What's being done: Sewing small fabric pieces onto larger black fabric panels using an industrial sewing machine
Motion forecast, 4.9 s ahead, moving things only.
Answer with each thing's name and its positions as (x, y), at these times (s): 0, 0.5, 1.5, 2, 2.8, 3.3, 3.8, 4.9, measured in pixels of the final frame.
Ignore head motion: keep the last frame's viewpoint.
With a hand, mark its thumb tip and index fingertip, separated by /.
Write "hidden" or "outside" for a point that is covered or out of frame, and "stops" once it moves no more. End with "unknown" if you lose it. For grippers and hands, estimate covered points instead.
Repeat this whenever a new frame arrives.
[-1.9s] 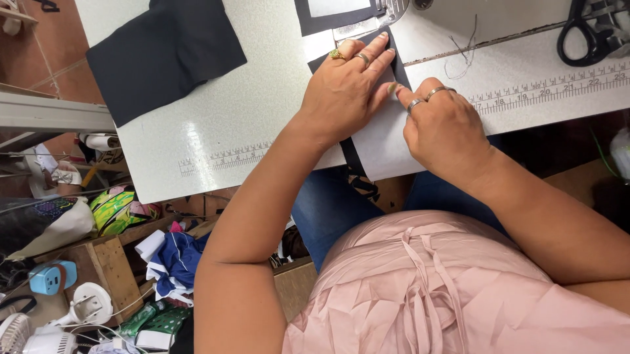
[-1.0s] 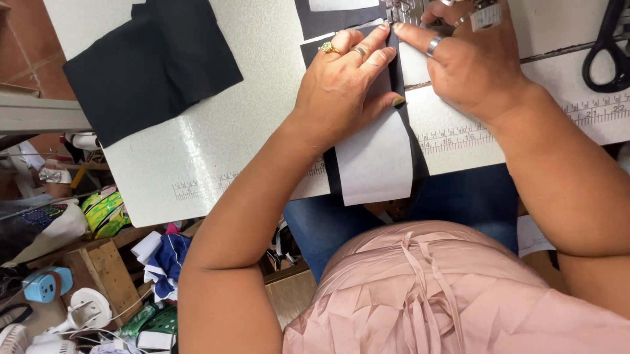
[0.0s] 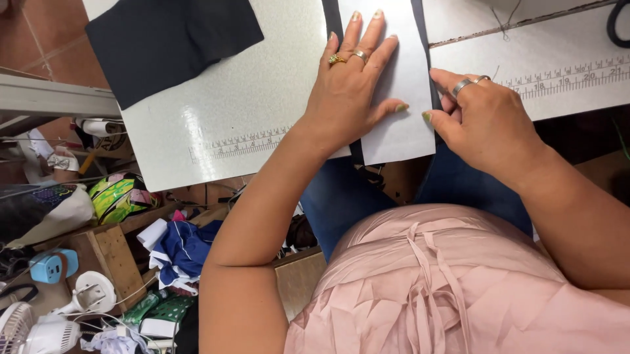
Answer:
black fabric panel with white piece on it: (392, 79) (388, 76) (385, 76) (384, 65) (378, 23) (376, 20) (376, 21) (389, 8)
left hand: (401, 107)/(392, 41) (409, 127)/(426, 42) (425, 59)/(415, 13) (416, 50)/outside (386, 109)/(385, 57) (393, 73)/(386, 62) (388, 60)/(423, 46) unknown
right hand: (433, 117)/(429, 79) (432, 130)/(426, 97) (432, 98)/(433, 83) (428, 83)/(430, 61) (439, 35)/(435, 8) (441, 85)/(422, 74) (465, 80)/(437, 71) (464, 24)/(430, 13)

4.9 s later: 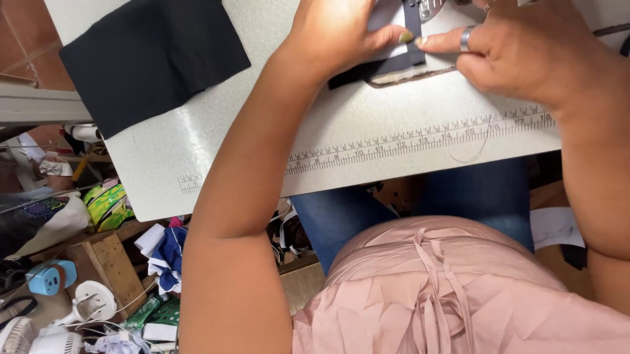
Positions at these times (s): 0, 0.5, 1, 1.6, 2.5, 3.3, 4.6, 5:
black fabric panel with white piece on it: (386, 25) (375, 19) (360, 13) (360, 13) hidden hidden hidden hidden
black fabric panel: (155, 59) (155, 59) (155, 59) (142, 55) (351, 89) (361, 94) (377, 98) (380, 102)
white rectangular fabric piece: hidden hidden hidden hidden outside outside (393, 128) (393, 137)
right hand: (466, 49)/(430, 36) (500, 46)/(482, 18) (492, 45)/(476, 20) (489, 43)/(473, 18) outside outside (424, 166)/(413, 117) (422, 167)/(413, 117)

